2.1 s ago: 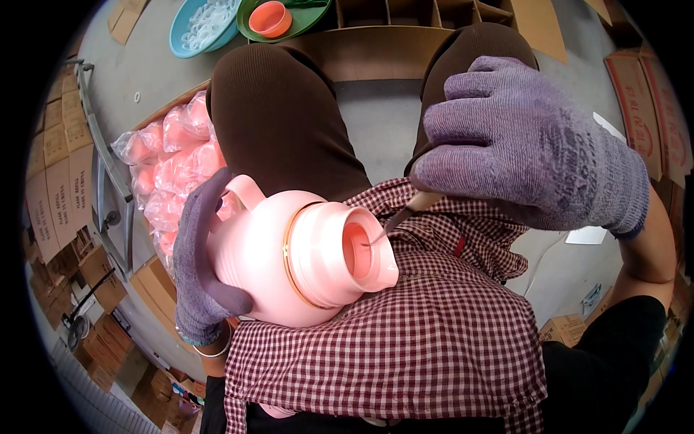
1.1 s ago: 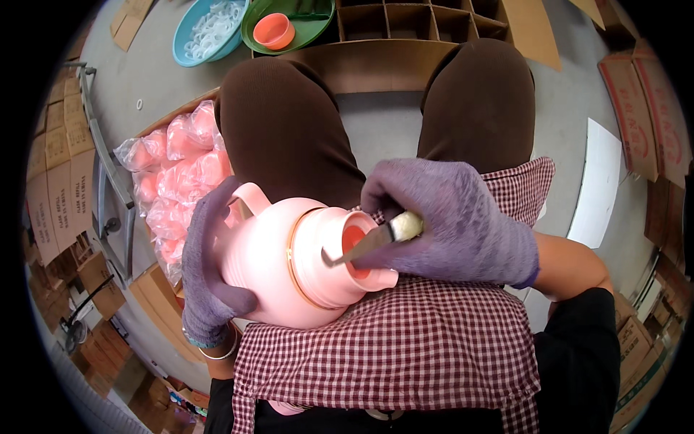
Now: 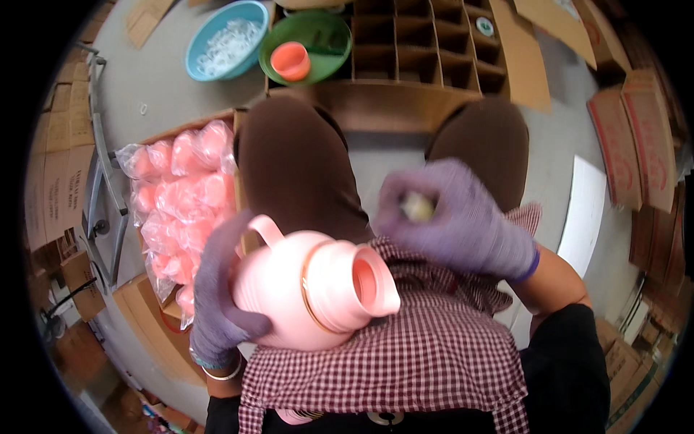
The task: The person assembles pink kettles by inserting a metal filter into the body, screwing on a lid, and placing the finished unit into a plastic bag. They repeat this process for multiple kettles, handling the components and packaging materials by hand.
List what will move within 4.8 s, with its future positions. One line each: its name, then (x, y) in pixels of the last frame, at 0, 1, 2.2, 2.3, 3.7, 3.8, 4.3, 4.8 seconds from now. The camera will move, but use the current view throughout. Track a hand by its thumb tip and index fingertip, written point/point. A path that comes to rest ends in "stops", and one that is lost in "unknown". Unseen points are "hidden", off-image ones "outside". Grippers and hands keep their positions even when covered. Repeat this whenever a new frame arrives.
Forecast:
pink kettle body: (304, 290) (355, 241) (487, 67) (488, 62) (500, 172) (482, 250) (426, 218) (255, 300)
silver glass liner: hidden hidden hidden hidden (353, 282) (346, 309) (344, 257) (284, 245)
left hand: (282, 325)/(244, 212) (315, 190)/(305, 127) (348, 47)/(320, 4) (355, 48)/(333, 3) (376, 279)/(347, 29) (369, 308)/(348, 152) (362, 278)/(329, 235) (253, 241)/(252, 181)
right hand: (379, 213)/(393, 197) (370, 265)/(378, 209) (557, 133)/(569, 116) (545, 134)/(561, 114) (592, 152)/(582, 126) (611, 177)/(592, 131) (505, 169)/(500, 146) (318, 432)/outside

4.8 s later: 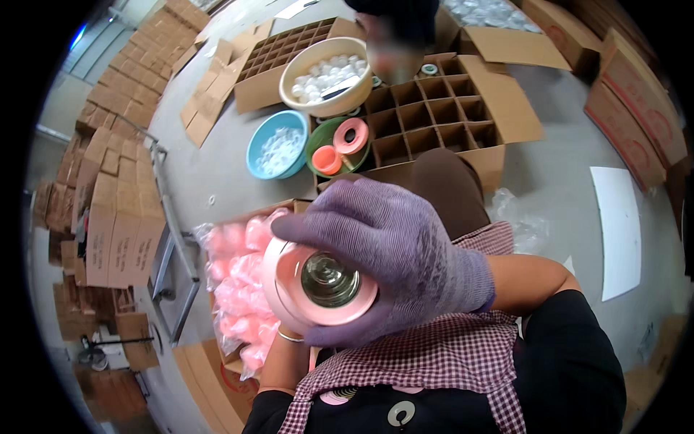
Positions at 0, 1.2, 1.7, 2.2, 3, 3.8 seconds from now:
pink kettle body: (304, 284) (269, 264) (286, 217) (279, 238) (268, 265) (270, 221)
silver glass liner: (330, 279) (258, 256) (296, 197) hidden hidden hidden
coral pink cup lid: (326, 161) (326, 161) (326, 161) (326, 161) (329, 165) (355, 188)
white stopper: hidden hidden (292, 114) (297, 192) (302, 238) hidden
left hand: (307, 271)/(307, 240) (283, 272)/(271, 262) (250, 257)/(265, 234) (239, 278)/(253, 251) (237, 304)/(243, 282) (239, 283)/(236, 258)
right hand: (318, 319)/(292, 226) (353, 80)/(360, 71) (298, 127)/(287, 97) (323, 211)/(286, 171) (343, 166)/(336, 164) (341, 194)/(328, 164)

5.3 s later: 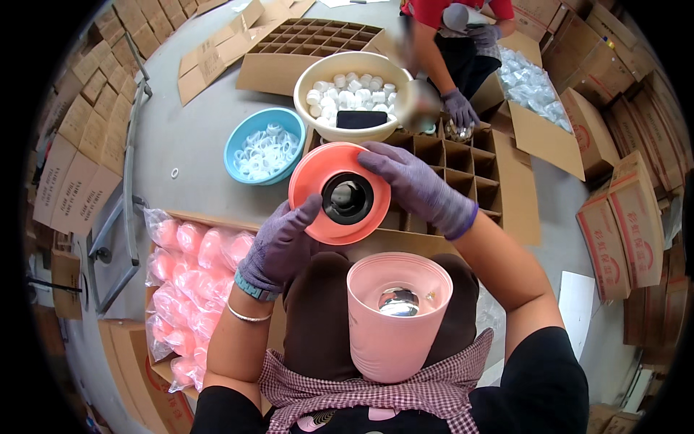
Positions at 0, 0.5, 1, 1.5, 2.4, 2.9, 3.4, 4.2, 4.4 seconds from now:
pink kettle body: (397, 323) (397, 323) (397, 323) (397, 346) (385, 349) (372, 394) (411, 402) (401, 406) (390, 405)
pink round base with black centre: (340, 194) (349, 178) (368, 163) (409, 294) (388, 290) (410, 396) (453, 396) (448, 416) (421, 427)
left hand: (308, 191)/(334, 179) (340, 214)/(366, 178) (380, 243)/(365, 176) (385, 317)/(406, 280) (318, 247)/(328, 230) (381, 283)/(380, 251) (401, 402)/(418, 336) outside/(421, 347) (382, 433)/(412, 345)
right hand: (364, 155)/(349, 146) (384, 196)/(400, 136) (398, 212)/(425, 158) (451, 312)/(429, 294) (439, 288)/(418, 267) outside outside/(400, 393) (467, 406)/(463, 404) (456, 415)/(444, 420)

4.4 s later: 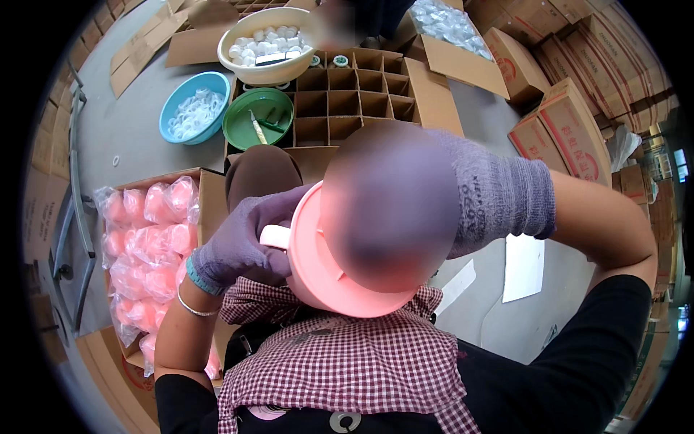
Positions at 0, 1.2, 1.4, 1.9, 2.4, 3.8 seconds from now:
pink kettle body: (320, 266) (323, 256) (356, 234) (329, 192) (337, 208) (285, 270)
pink round base with black centre: (347, 258) (338, 211) (356, 187) hidden hidden hidden
coral pink cup lid: hidden hidden hidden (275, 112) (318, 137) (281, 170)
clear plastic bag: (428, 202) (428, 202) (428, 202) (419, 229) (398, 68) (274, 249)
left hand: (305, 274)/(325, 189) (306, 242)/(276, 191) (355, 247)/(301, 176) (331, 262)/(332, 237) (332, 73)/(316, 43) (279, 220)/(275, 188)
right hand: (387, 245)/(368, 241) (385, 222)/(377, 212) (385, 194)/(383, 190) (438, 222)/(436, 226) (325, 108)/(329, 77) (352, 292)/(341, 273)

